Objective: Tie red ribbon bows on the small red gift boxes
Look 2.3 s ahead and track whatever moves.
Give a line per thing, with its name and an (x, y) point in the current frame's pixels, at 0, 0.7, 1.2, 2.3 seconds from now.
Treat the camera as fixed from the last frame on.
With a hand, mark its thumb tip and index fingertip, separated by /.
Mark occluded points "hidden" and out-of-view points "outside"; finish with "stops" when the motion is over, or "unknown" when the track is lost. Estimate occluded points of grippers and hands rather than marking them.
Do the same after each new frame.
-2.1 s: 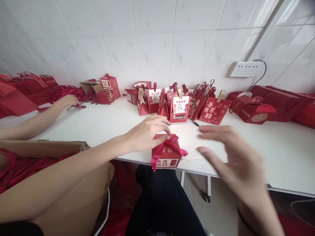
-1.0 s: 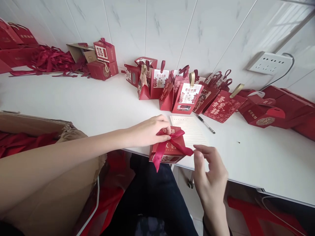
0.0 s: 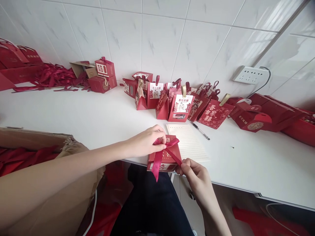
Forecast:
small red gift box with bow and white label: (164, 154) (165, 153) (166, 155) (186, 152)
left hand: (166, 146)/(163, 148) (158, 130)/(149, 134) (158, 135)/(151, 143) (180, 156)/(183, 158)
right hand: (180, 161)/(182, 175) (174, 128)/(182, 145) (183, 142)/(184, 154) (174, 163)/(211, 144)

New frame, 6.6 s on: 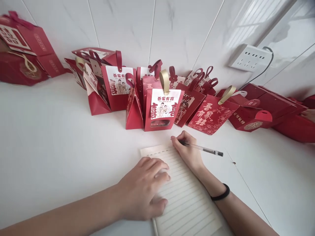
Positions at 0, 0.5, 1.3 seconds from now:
black and clear pen: (201, 148) (197, 142) (198, 143)
right hand: (171, 136)/(178, 145) (175, 142)/(183, 149) (176, 143)/(184, 149)

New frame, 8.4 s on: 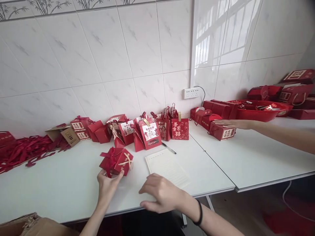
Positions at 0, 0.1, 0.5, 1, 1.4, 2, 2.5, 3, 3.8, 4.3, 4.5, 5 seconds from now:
small red gift box with bow and gold cord: hidden hidden (215, 174) (224, 166) (186, 170) (184, 173) (190, 171) (186, 174) (186, 175) (187, 176) (186, 172) (188, 174)
cream lined notebook: (166, 168) (166, 168) (166, 168) (150, 171) (143, 169) stops
right hand: (141, 209)/(142, 197) (156, 196)/(154, 186) (205, 195)/(220, 171) (221, 180)/(219, 171) (202, 179)/(200, 163) (196, 167)/(196, 160) (183, 176)/(175, 174) (183, 197)/(179, 190) (195, 166)/(202, 181) (199, 166)/(203, 173) (174, 183)/(174, 175) (186, 178)/(178, 179)

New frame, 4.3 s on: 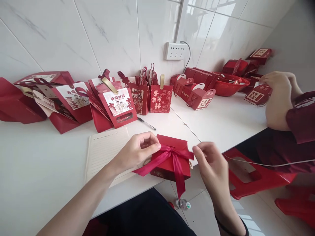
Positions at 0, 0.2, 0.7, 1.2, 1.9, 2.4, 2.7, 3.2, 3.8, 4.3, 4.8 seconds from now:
small red gift box with bow and gold cord: (170, 158) (170, 155) (171, 157) (171, 157) (171, 158) (172, 157) (173, 157) (171, 158) (176, 151) (182, 145) (201, 157)
left hand: (161, 144)/(157, 149) (164, 145)/(158, 151) (161, 154)/(164, 154) (166, 151)/(164, 153) (168, 150)/(156, 155) (164, 143)/(151, 150) (163, 143)/(153, 156) (161, 144)/(151, 155) (172, 147)/(162, 145) (178, 143)/(175, 144) (234, 204)/(232, 214)
right hand: (191, 150)/(193, 157) (159, 181)/(160, 172) (174, 169)/(164, 173) (175, 168)/(166, 173) (180, 178)/(173, 184) (194, 146)/(202, 164) (188, 144)/(196, 160) (191, 148)/(191, 156) (183, 164)/(190, 129) (184, 162)/(206, 129) (210, 189)/(265, 142)

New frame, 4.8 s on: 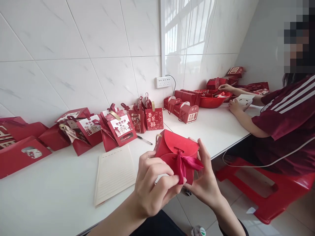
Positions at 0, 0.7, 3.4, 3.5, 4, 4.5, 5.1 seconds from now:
small red gift box with bow and gold cord: (176, 157) (181, 172) hidden hidden hidden hidden hidden
black and clear pen: (144, 140) (144, 140) (144, 140) (144, 140) (144, 140) (144, 140) (137, 147)
cream lined notebook: (116, 172) (116, 172) (116, 172) (116, 172) (116, 172) (116, 172) (129, 183)
left hand: (179, 175)/(177, 179) (183, 197)/(184, 208) unknown
right hand: (177, 175)/(200, 140) (182, 191)/(217, 149) unknown

